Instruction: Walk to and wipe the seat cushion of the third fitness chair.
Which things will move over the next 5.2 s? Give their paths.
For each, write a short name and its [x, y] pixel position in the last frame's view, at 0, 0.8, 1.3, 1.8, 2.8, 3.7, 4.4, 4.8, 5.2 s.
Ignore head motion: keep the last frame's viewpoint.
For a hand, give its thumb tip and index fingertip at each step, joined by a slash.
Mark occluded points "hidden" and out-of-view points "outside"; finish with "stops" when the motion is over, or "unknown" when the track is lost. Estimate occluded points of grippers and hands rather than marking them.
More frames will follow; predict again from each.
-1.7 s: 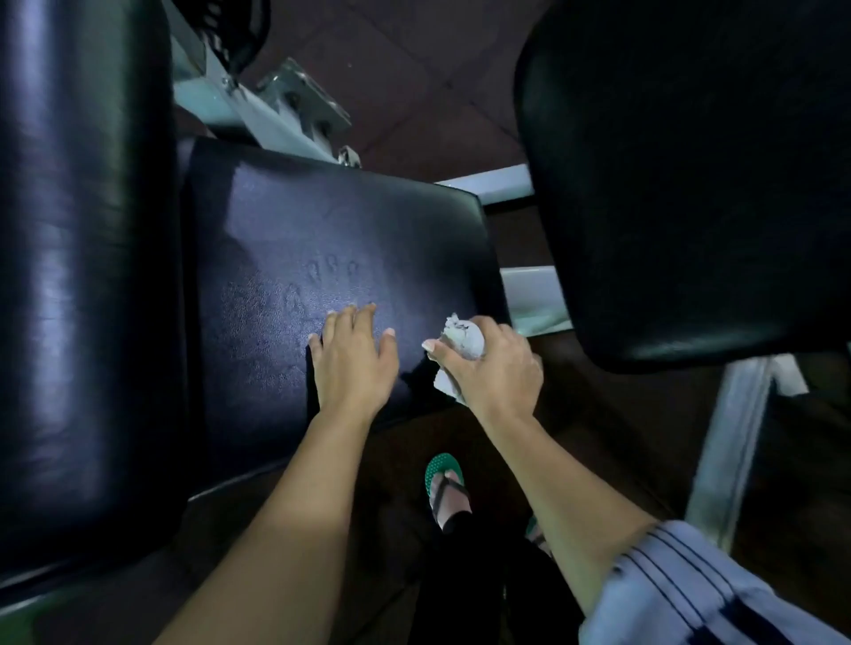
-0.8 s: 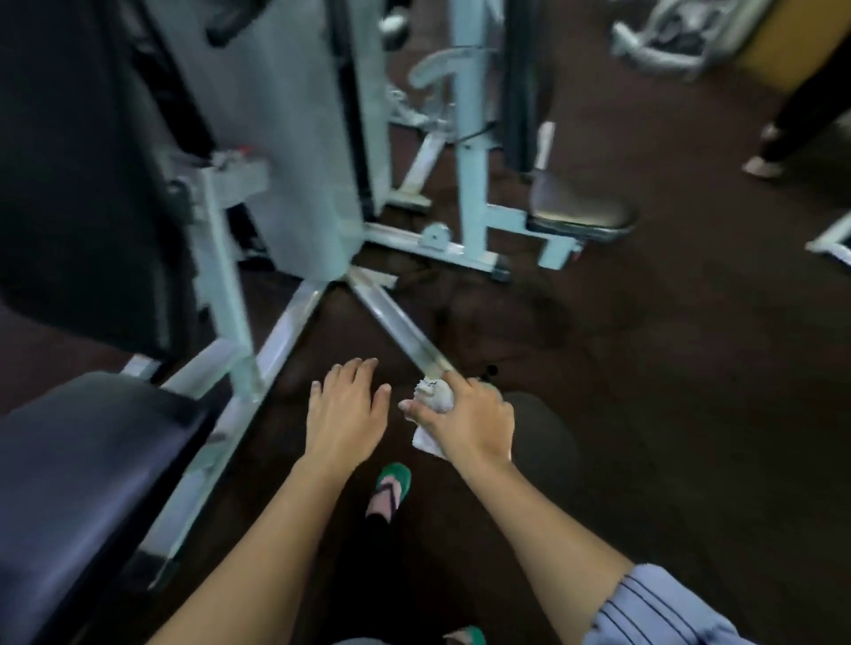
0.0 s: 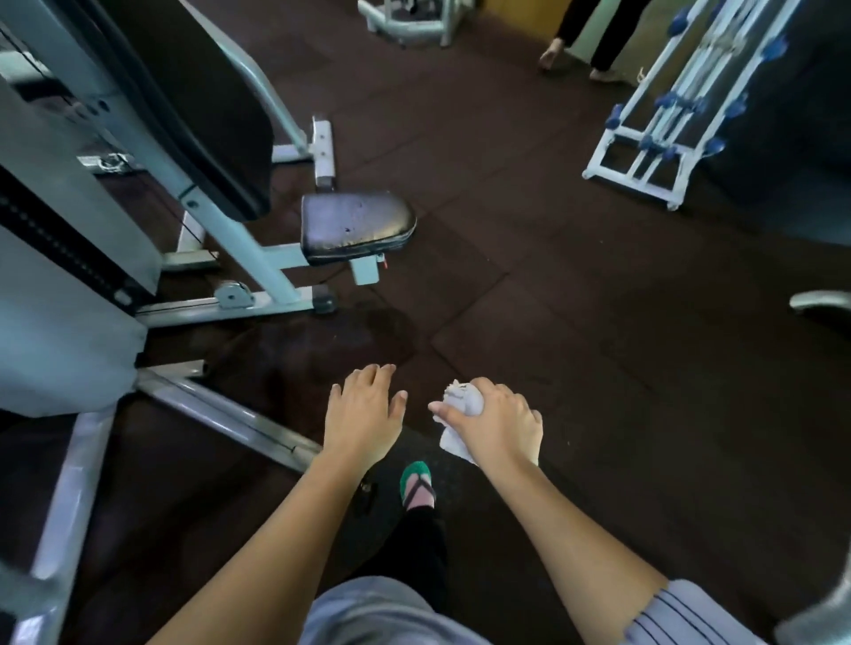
off-white cleaning rag: [461, 419] [407, 187] [385, 203] [389, 204] [365, 199] [343, 203] [317, 207] [359, 223] [358, 223]
left hand: [401, 389]/[389, 361] [369, 188]/[356, 182] [344, 200]/[334, 191] [344, 207]/[335, 196] [339, 194]/[327, 188] [360, 204]/[357, 193] [330, 206]/[324, 195] [375, 229]/[375, 212] [375, 221]/[367, 209]
right hand: [434, 399]/[467, 389] [391, 176]/[408, 177] [372, 194]/[387, 193] [375, 193]/[384, 187] [386, 188]/[394, 183] [373, 205]/[375, 195] [372, 202]/[373, 192] [390, 213]/[389, 200] [392, 214]/[390, 201]

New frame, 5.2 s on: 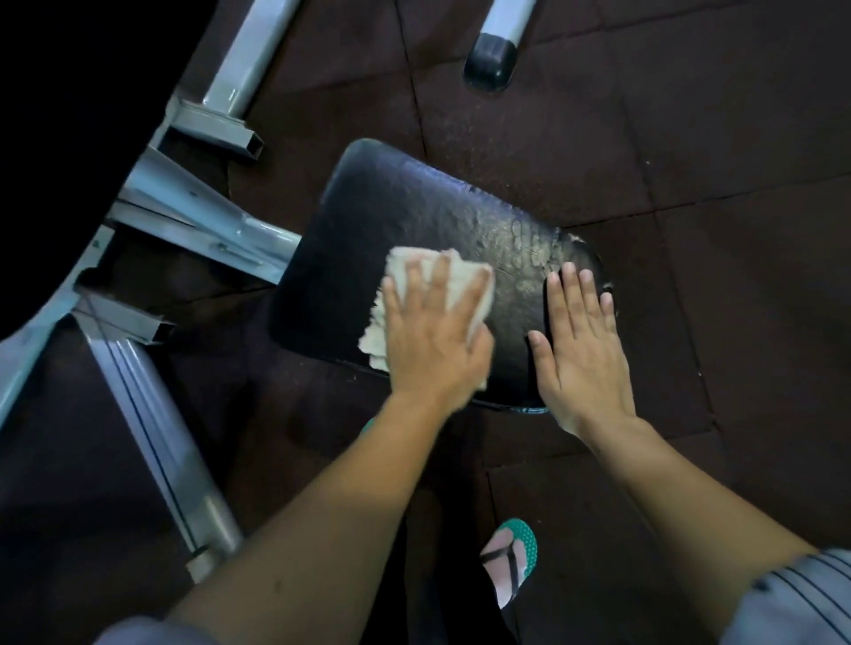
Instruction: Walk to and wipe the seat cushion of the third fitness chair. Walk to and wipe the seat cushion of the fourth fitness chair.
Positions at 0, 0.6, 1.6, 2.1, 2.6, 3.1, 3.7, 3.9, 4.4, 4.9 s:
off-white cleaning rag: [428, 313] [457, 370] [458, 239] [516, 238] [666, 289] hidden hidden hidden hidden hidden
left hand: [478, 326]/[479, 272] [501, 390]/[516, 333] [506, 250]/[512, 198] [569, 248]/[567, 215] [731, 262]/[712, 217] unknown
right hand: [536, 328]/[558, 274] [553, 343]/[575, 289] [553, 317]/[597, 278] [576, 337]/[621, 309] [788, 360]/[832, 342] unknown

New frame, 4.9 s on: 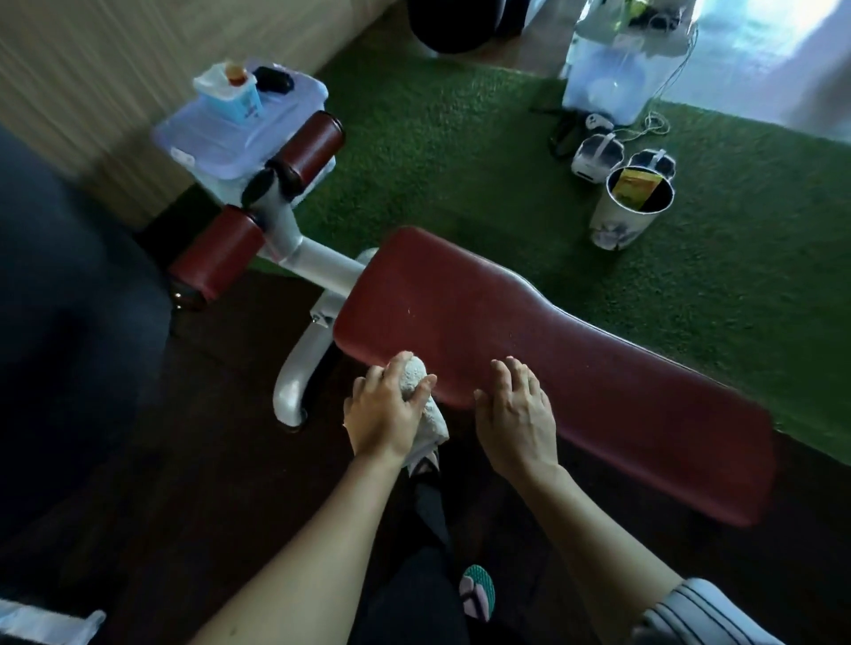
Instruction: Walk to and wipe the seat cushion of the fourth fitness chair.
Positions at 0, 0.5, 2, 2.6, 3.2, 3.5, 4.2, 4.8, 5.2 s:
off-white cleaning rag: [419, 410] [416, 321] [406, 329] [410, 247] [480, 280] [474, 287] [505, 350] [452, 379] [510, 373]
left hand: [432, 377]/[408, 351] [435, 321]/[427, 297] [422, 334]/[431, 316] [434, 249]/[426, 236] [500, 290]/[507, 275] [490, 292]/[495, 274] [520, 370]/[535, 351] [469, 384]/[472, 362] [526, 376]/[530, 355]
right hand: [482, 395]/[500, 371] [469, 315]/[485, 298] [480, 317]/[497, 297] [497, 305]/[516, 287] [535, 327]/[554, 310] [543, 338]/[561, 321] [552, 360]/[567, 339] [561, 384]/[573, 361] [594, 396]/[609, 374]

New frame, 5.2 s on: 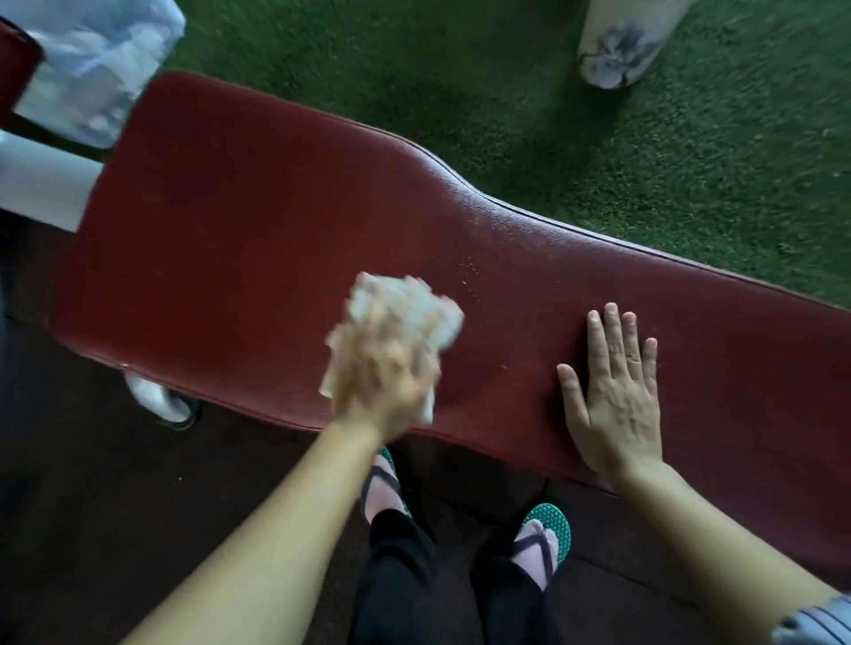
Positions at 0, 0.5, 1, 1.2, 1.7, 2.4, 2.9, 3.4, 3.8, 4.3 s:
off-white cleaning rag: [394, 343] [437, 256] [511, 246] [492, 351] [451, 376] [561, 312] [578, 290] [550, 350] [579, 399] [657, 428]
left hand: [426, 346]/[434, 300] [475, 261]/[476, 219] [556, 257]/[562, 217] [523, 385]/[553, 343] [484, 402]/[507, 354] [467, 261]/[470, 218] [466, 263]/[473, 217] [466, 265]/[472, 219] [518, 305]/[520, 251] [563, 334]/[575, 284]
right hand: [564, 364]/[597, 314] [612, 360]/[650, 314] [613, 360]/[648, 315] [614, 364]/[649, 318] [627, 376]/[659, 327] [553, 299]/[594, 262] [529, 274]/[587, 243] [506, 338]/[559, 304] [539, 377]/[601, 354] [617, 399]/[683, 384]

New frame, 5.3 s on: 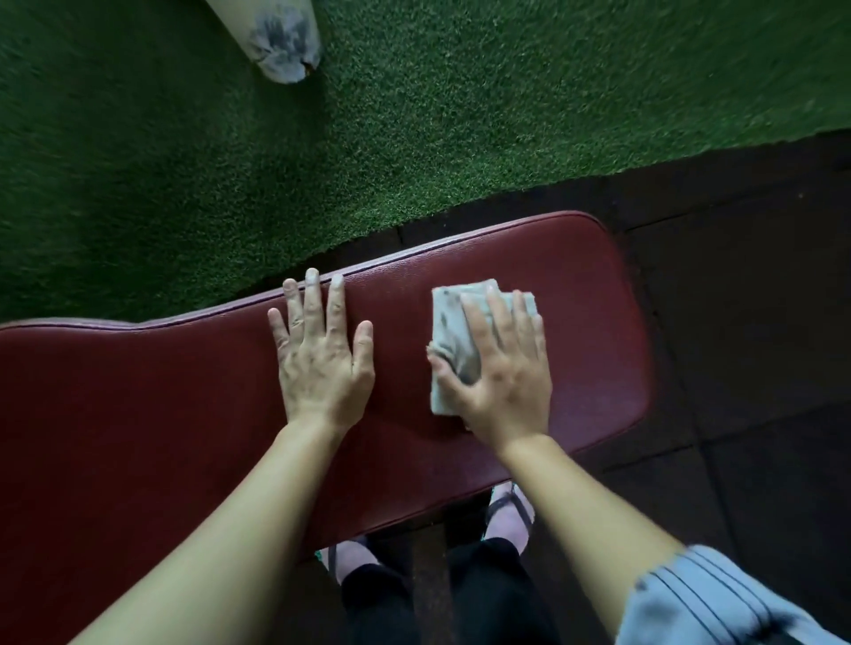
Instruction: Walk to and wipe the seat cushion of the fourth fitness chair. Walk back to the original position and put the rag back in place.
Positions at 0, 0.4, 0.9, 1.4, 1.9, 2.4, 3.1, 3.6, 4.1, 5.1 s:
off-white cleaning rag: [479, 346] [556, 331] [575, 319] [593, 307] [599, 257] [833, 357] hidden hidden hidden hidden
left hand: [363, 322]/[331, 274] [414, 308]/[379, 260] unknown
right hand: [435, 350]/[470, 297] [527, 318]/[554, 285] unknown

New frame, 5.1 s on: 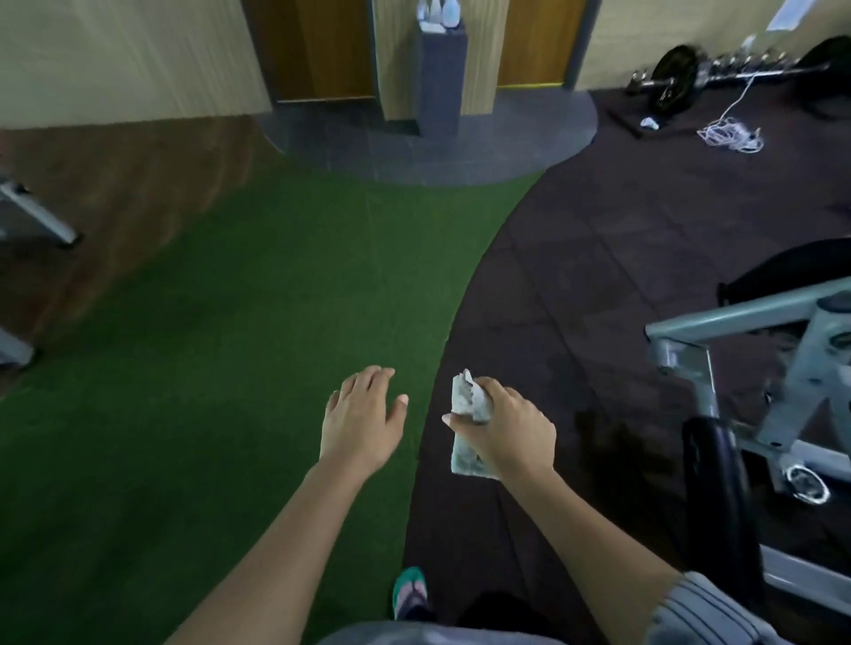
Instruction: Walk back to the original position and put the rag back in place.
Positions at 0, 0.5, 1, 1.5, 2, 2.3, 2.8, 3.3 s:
off-white cleaning rag: [469, 423] [461, 191] [433, 99] [434, 51] [443, 16] [445, 2] outside [452, 20]
left hand: [402, 392]/[390, 366] [422, 172]/[413, 166] [407, 87]/[402, 85] [413, 45]/[410, 45] [426, 10]/[423, 10] outside outside [440, 12]/[437, 13]
right hand: [447, 411]/[471, 386] [447, 183]/[462, 179] [424, 91]/[436, 92] [426, 46]/[437, 49] [437, 11]/[445, 12] outside outside [449, 21]/[451, 16]

